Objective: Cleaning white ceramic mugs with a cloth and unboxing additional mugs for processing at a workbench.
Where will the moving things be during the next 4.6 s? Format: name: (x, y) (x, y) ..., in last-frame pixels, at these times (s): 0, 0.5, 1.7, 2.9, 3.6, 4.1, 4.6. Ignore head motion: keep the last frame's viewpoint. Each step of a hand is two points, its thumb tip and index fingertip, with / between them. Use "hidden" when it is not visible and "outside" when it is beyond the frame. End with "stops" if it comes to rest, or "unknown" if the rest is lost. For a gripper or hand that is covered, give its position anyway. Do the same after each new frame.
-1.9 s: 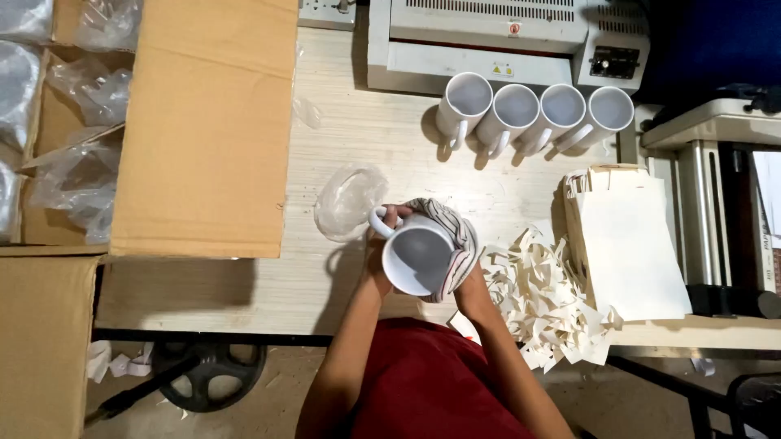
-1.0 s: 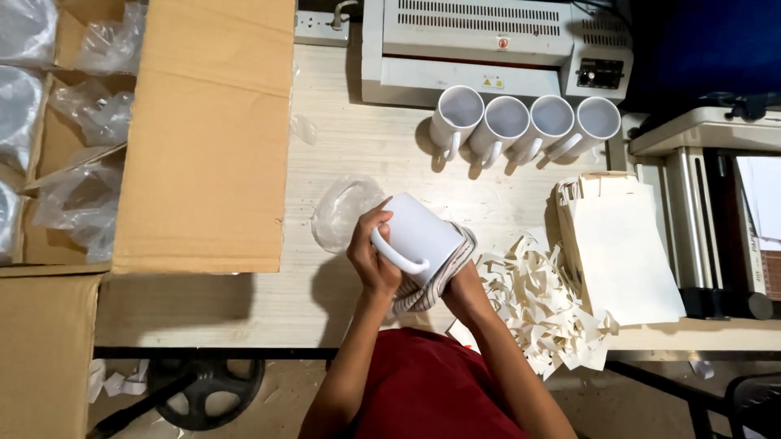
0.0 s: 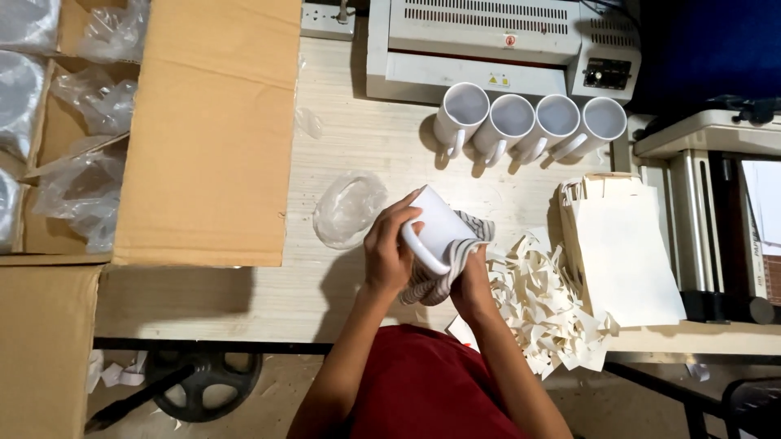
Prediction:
white ceramic mug: (436, 227) (437, 233) (403, 227) (392, 232) (425, 247) (423, 228) (419, 225)
striped cloth: (451, 262) (467, 262) (448, 255) (428, 258) (494, 250) (439, 243) (434, 237)
left hand: (418, 222)/(416, 209) (439, 259)/(424, 187) (422, 254)/(385, 195) (406, 254)/(400, 204) (395, 232)/(399, 230) (390, 215)/(403, 219) (395, 218)/(400, 233)
right hand: (463, 239)/(461, 218) (492, 232)/(460, 227) (465, 268)/(450, 252) (430, 257)/(430, 239) (510, 244)/(502, 244) (423, 278)/(427, 259) (422, 261)/(418, 251)

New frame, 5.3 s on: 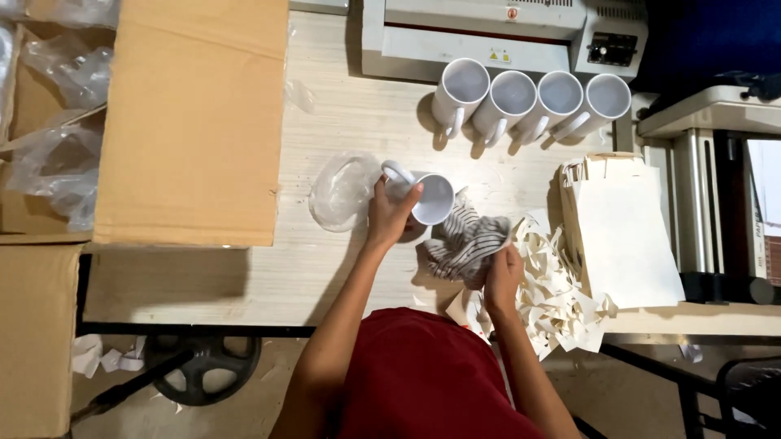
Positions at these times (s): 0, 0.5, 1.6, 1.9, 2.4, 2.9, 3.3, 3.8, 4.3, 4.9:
white ceramic mug: (426, 199) (437, 193) (429, 201) (411, 193) (416, 193) (425, 193) (433, 194) (435, 196) (426, 198) (435, 198)
striped cloth: (465, 241) (444, 228) (414, 256) (409, 249) (394, 253) (406, 249) (414, 242) (411, 239) (426, 239) (414, 240)
left hand: (422, 189)/(388, 176) (450, 196)/(406, 169) (448, 220)/(412, 169) (433, 204)/(393, 162) (432, 207)/(395, 164) (445, 185)/(402, 159) (431, 179)/(428, 174) (428, 177)/(428, 176) (424, 172)/(423, 174) (430, 174)/(431, 175)
right hand: (498, 241)/(484, 238) (421, 253)/(442, 227) (420, 251)/(417, 248) (427, 250)/(422, 221) (405, 262)/(406, 224) (429, 237)/(426, 226) (424, 244)/(427, 237) (422, 239)/(416, 233) (446, 238)/(440, 211) (426, 247)/(425, 217)

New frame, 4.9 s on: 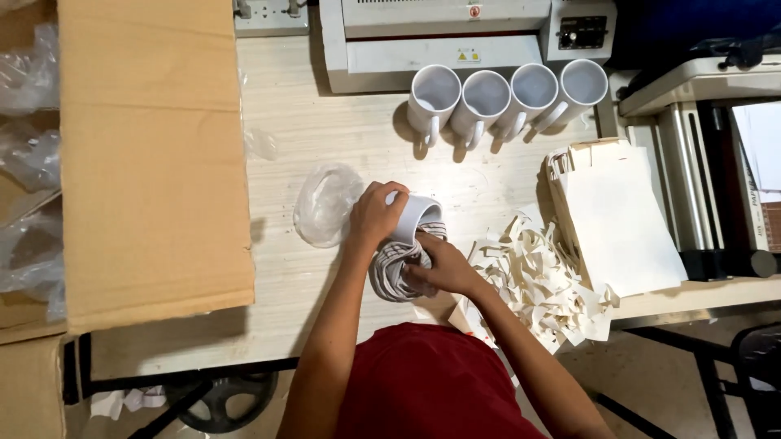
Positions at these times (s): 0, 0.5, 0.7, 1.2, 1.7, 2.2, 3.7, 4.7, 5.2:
striped cloth: (398, 265) (411, 265) (406, 267) (402, 271) (418, 246) (434, 262) (452, 241) (462, 219) (462, 210)
left hand: (404, 194)/(406, 193) (400, 191)/(404, 192) (402, 189)/(408, 192) (403, 191)/(408, 193) (381, 221)/(385, 204) (401, 245)/(380, 218) (418, 244)/(385, 211) (423, 248)/(387, 214) (424, 248)/(385, 214)
right hand: (411, 270)/(406, 238) (420, 259)/(412, 228) (415, 279)/(411, 240) (406, 262)/(405, 242) (416, 254)/(406, 232) (452, 252)/(447, 249) (461, 243)/(437, 234) (454, 212)/(444, 204) (451, 207)/(440, 201)

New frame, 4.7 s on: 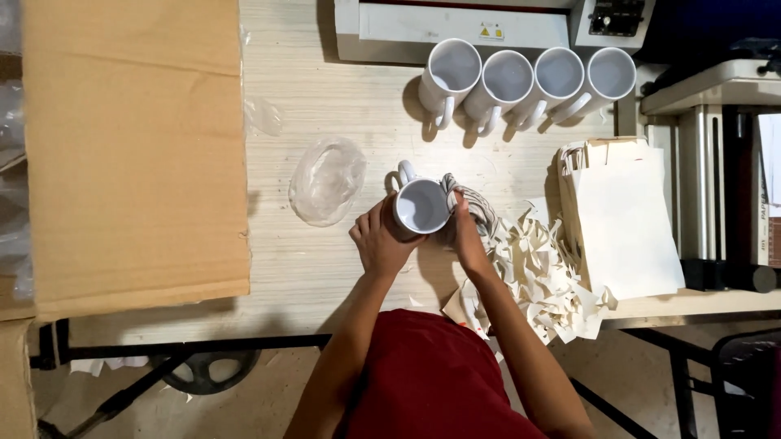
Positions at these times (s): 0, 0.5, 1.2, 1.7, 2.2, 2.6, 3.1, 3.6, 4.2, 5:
white ceramic mug: (421, 206) (420, 208) (423, 211) (423, 208) (423, 207) (420, 206) (423, 193) (438, 210) (432, 181) (435, 191)
striped cloth: (472, 207) (474, 197) (468, 186) (467, 224) (472, 203) (469, 221) (460, 216) (488, 202) (458, 244) (481, 239)
left hand: (428, 234)/(394, 195) (429, 234)/(391, 194) (429, 236)/(395, 196) (420, 235)/(393, 194) (425, 235)/(393, 192) (424, 239)/(391, 192) (406, 215)/(419, 196) (406, 226)/(435, 214) (397, 199)/(456, 198) (411, 209)/(463, 210)
right hand: (467, 200)/(454, 189) (464, 194)/(451, 186) (452, 183)/(440, 177) (454, 243)/(456, 219) (468, 203)/(454, 192) (469, 228)/(455, 209) (491, 219)/(459, 197) (499, 221)/(478, 205) (426, 290)/(431, 241) (418, 298)/(433, 241)

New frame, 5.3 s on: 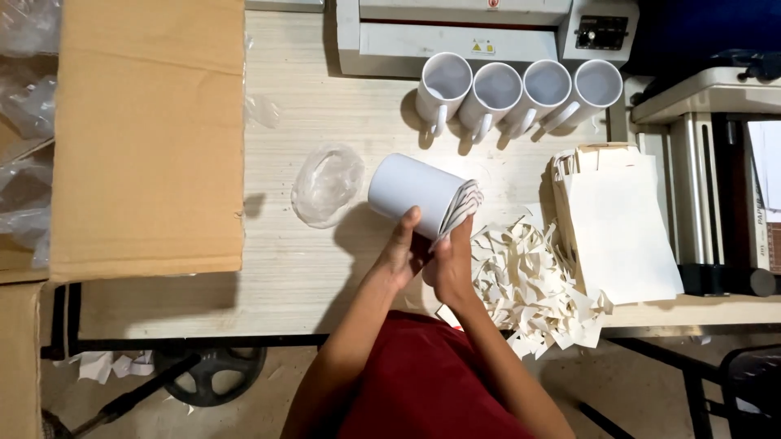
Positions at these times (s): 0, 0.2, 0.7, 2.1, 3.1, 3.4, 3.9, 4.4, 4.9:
white ceramic mug: (416, 195) (418, 196) (391, 202) (404, 229) (399, 216) (402, 215) (402, 218) (399, 218) (395, 221)
striped cloth: (460, 209) (445, 239) (421, 262) (410, 199) (411, 227) (415, 237) (417, 245) (428, 236) (415, 226)
left hand: (413, 214)/(435, 215) (433, 219)/(422, 200) (417, 224)/(367, 196) (408, 249)/(381, 201) (397, 226)/(383, 195) (394, 238)/(384, 196) (400, 243)/(382, 199) (410, 249)/(376, 194) (407, 253)/(380, 198)
right hand: (445, 241)/(444, 200) (468, 220)/(439, 207) (470, 229)/(424, 226) (405, 218)/(406, 204) (364, 257)/(386, 226) (395, 252)/(404, 237) (401, 228)/(410, 230) (439, 201)/(430, 204) (415, 203)/(425, 202)

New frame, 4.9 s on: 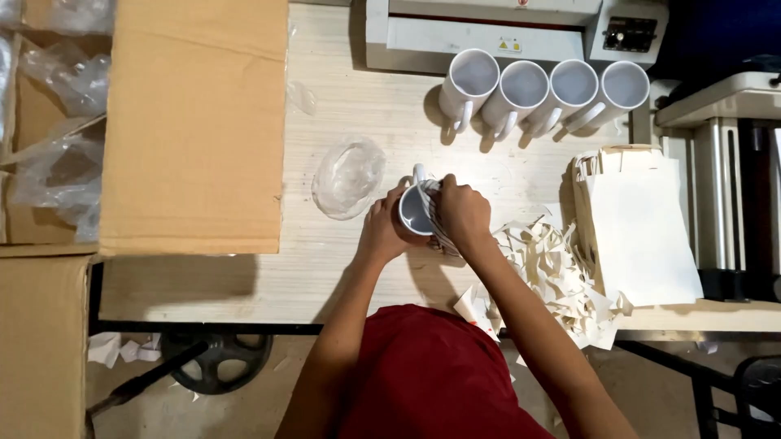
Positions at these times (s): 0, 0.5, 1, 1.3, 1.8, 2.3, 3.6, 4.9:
white ceramic mug: (420, 210) (423, 208) (421, 212) (417, 207) (420, 208) (415, 203) (397, 231) (387, 226)
striped cloth: (439, 216) (447, 269) (442, 193) (439, 197) (456, 195) (447, 207) (456, 211) (435, 209)
left hand: (429, 243)/(406, 186) (429, 241)/(403, 186) (429, 237)/(407, 187) (424, 240)/(407, 191) (429, 237)/(403, 188) (422, 217)/(416, 187) (411, 259)/(373, 212) (394, 255)/(365, 201)
right hand: (441, 193)/(451, 192) (447, 228)/(462, 245) (411, 210)/(417, 182) (397, 251)/(406, 218) (407, 249)/(438, 198) (385, 250)/(403, 209) (442, 217)/(433, 244) (415, 221)/(410, 230)

